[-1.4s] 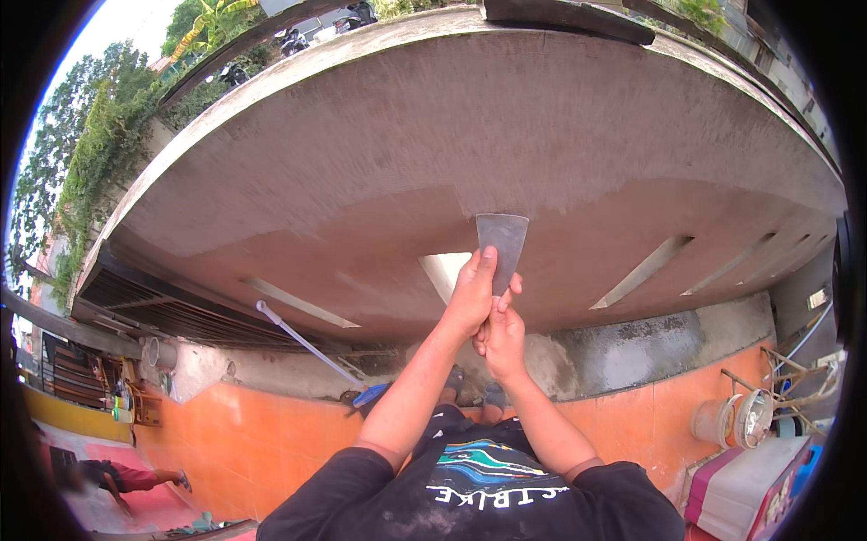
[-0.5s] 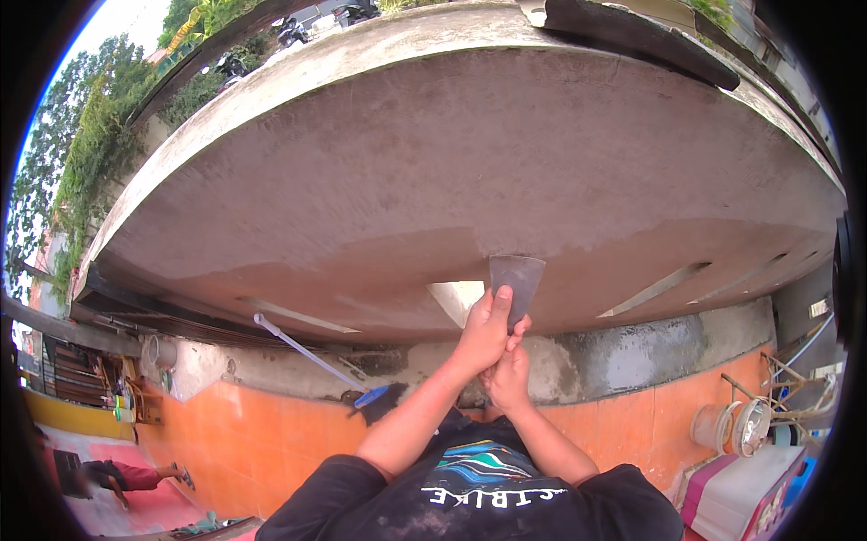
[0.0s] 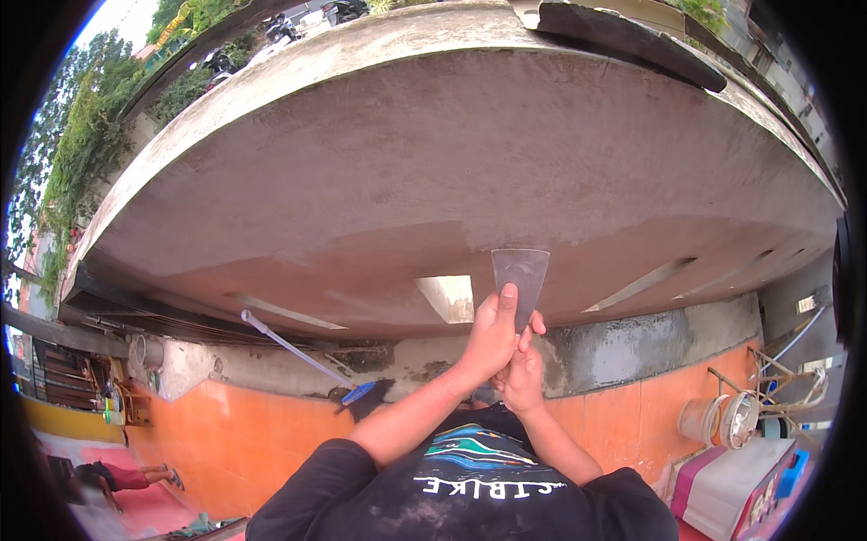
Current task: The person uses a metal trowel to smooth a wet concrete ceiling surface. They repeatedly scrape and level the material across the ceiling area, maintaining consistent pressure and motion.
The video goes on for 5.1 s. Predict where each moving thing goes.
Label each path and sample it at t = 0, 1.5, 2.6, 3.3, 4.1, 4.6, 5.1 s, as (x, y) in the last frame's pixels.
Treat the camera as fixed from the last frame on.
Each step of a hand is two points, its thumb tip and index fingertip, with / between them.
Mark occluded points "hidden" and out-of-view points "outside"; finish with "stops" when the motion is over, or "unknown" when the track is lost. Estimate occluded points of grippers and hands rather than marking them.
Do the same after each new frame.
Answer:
metal scraper trowel: (520, 287) (512, 279) (511, 279) (507, 280) (507, 279) (503, 279) (519, 237)
left hand: (514, 279)/(531, 305) (505, 273)/(517, 301) (500, 274)/(523, 308) (502, 274)/(514, 303) (498, 274)/(518, 299) (496, 271)/(508, 303) (501, 235)/(531, 280)
right hand: (520, 340)/(500, 353) (512, 325)/(501, 341) (518, 327)/(505, 342) (505, 328)/(490, 346) (508, 331)/(499, 343) (499, 328)/(485, 342) (525, 299)/(514, 311)

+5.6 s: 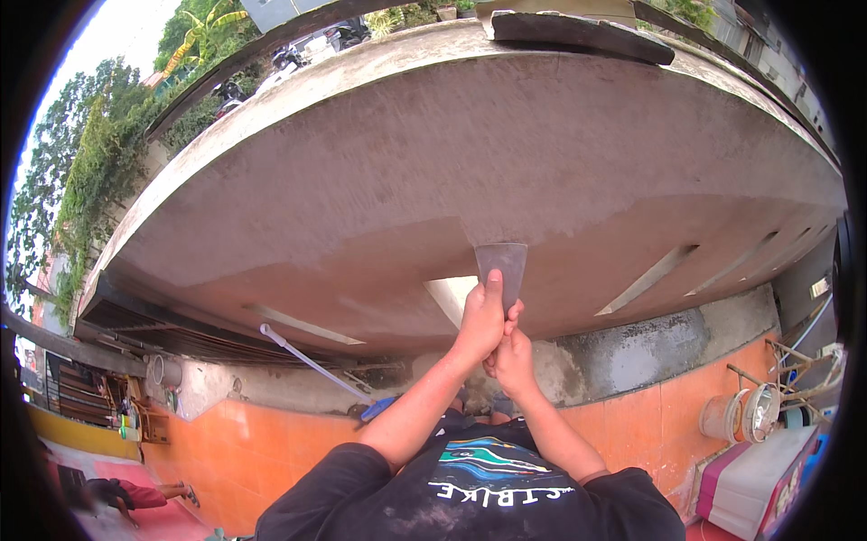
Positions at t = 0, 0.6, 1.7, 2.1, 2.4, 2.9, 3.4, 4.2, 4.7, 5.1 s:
metal scraper trowel: (503, 277) (516, 224) (511, 249) (506, 293) (502, 289) (499, 258) (494, 277) (502, 256) stops
left hand: (495, 268)/(510, 296) (502, 220)/(524, 251) (502, 246)/(511, 272) (499, 291)/(520, 311) (494, 290)/(516, 310) (484, 264)/(515, 284) (491, 279)/(513, 302) (493, 268)/(520, 295) (490, 274)/(516, 301) (488, 275)/(510, 303)
right hand: (504, 323)/(491, 340) (518, 289)/(494, 296) (500, 306)/(479, 304) (501, 335)/(480, 348) (493, 332)/(476, 347) (489, 313)/(473, 326) (487, 318)/(468, 334) (493, 312)/(476, 327) stops

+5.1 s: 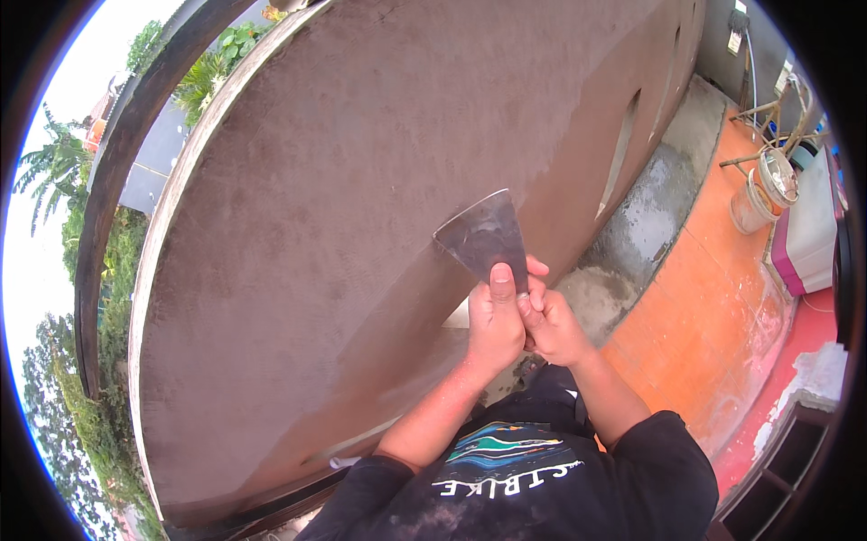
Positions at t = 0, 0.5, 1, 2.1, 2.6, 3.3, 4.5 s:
metal scraper trowel: (494, 248) (515, 257) (513, 268) (540, 290) (548, 319) (521, 260) (526, 257)
left hand: (501, 273)/(538, 280) (517, 276)/(551, 292) (515, 270)/(549, 288) (538, 297)/(566, 312) (550, 339)/(571, 344) (551, 318)/(569, 316) (553, 314)/(567, 316)
right hand: (525, 303)/(523, 327) (534, 312)/(536, 331) (531, 310)/(529, 331) (545, 347)/(542, 359) (546, 310)/(527, 329) (509, 245)/(505, 277) (519, 262)/(526, 297)

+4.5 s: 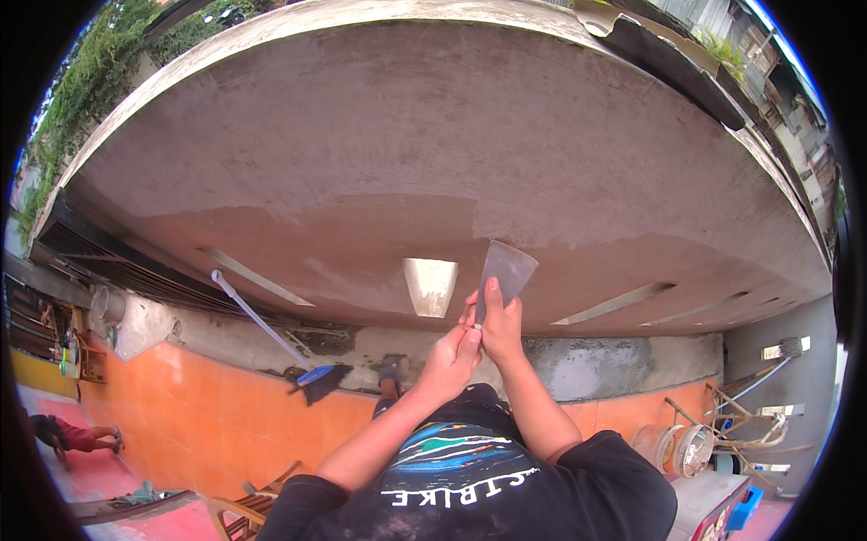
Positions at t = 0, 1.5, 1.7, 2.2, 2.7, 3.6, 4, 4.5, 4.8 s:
metal scraper trowel: (500, 281) (501, 276) (500, 276) (515, 267) (502, 278) (506, 257) (502, 272) (528, 235) (497, 271)
left hand: (475, 332)/(480, 345) (486, 330)/(495, 347) (486, 325)/(494, 340) (502, 322)/(514, 339) (486, 329)/(496, 347) (488, 308)/(501, 327) (484, 325)/(497, 345) (499, 302)/(510, 323) (480, 322)/(491, 346)
right hand: (494, 277)/(472, 303) (492, 271)/(479, 305) (490, 267)/(477, 300) (505, 259)/(491, 294) (492, 272)/(481, 305) (494, 244)/(482, 279) (486, 267)/(476, 295) (508, 232)/(492, 264) (481, 266)/(472, 295)

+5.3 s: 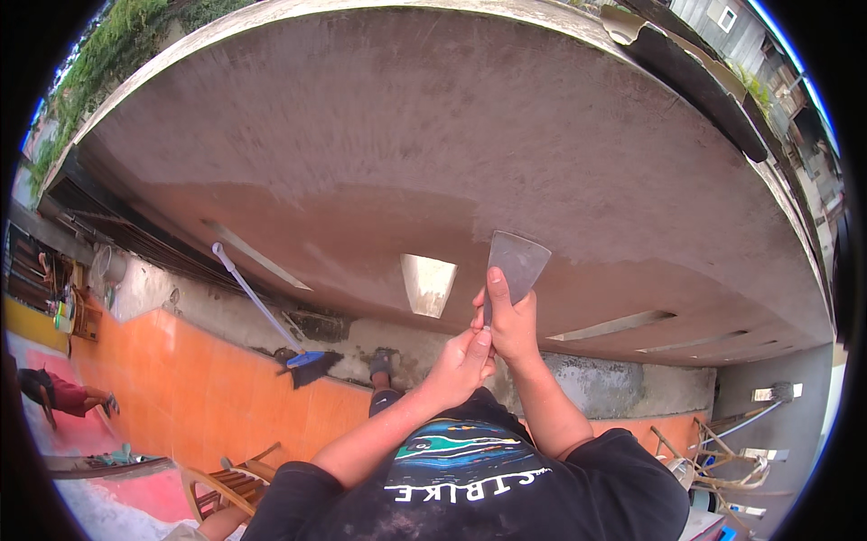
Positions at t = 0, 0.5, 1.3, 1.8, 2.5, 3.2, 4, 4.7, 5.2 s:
metal scraper trowel: (511, 273) (516, 252) (528, 234) (494, 277) (492, 272) (493, 278) (502, 261) (486, 280) (488, 285)
left hand: (486, 327)/(495, 351) (489, 306)/(494, 329) (487, 303)/(496, 326) (469, 329)/(481, 351) (473, 314)/(482, 338) (467, 317)/(476, 344) (474, 300)/(483, 327) (465, 311)/(474, 336) (466, 332)/(475, 356)
right hand: (497, 263)/(482, 298) (503, 238)/(485, 274) (505, 234)/(487, 269) (477, 269)/(469, 304) (481, 258)/(469, 289) (482, 260)/(469, 288) (487, 244)/(472, 270) (477, 260)/(465, 288) (473, 278)/(466, 304)

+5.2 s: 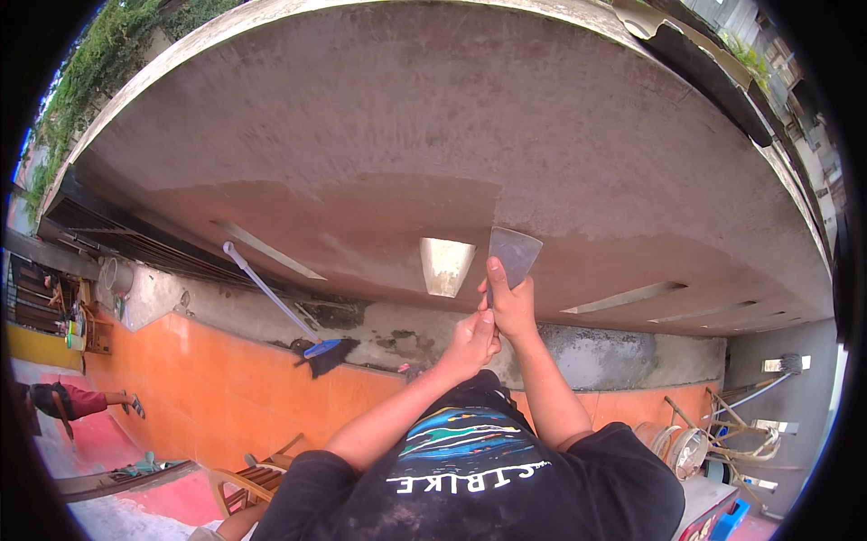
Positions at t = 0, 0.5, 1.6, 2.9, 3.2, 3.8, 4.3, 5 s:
metal scraper trowel: (508, 264) (575, 180) (505, 255) (526, 172) (511, 239) (506, 248) (526, 205) (539, 199)
left hand: (489, 311)/(498, 333) (520, 265)/(526, 289) (483, 294)/(496, 321) (485, 263)/(494, 292) (486, 292)/(494, 318) (483, 286)/(490, 317) (480, 279)/(491, 309) (481, 269)/(490, 301)
right hand: (494, 258)/(487, 283) (549, 195)/(527, 224) (490, 241)/(479, 265) (504, 196)/(490, 220) (492, 229)/(480, 255) (489, 223)/(479, 243) (503, 210)/(487, 229) unknown

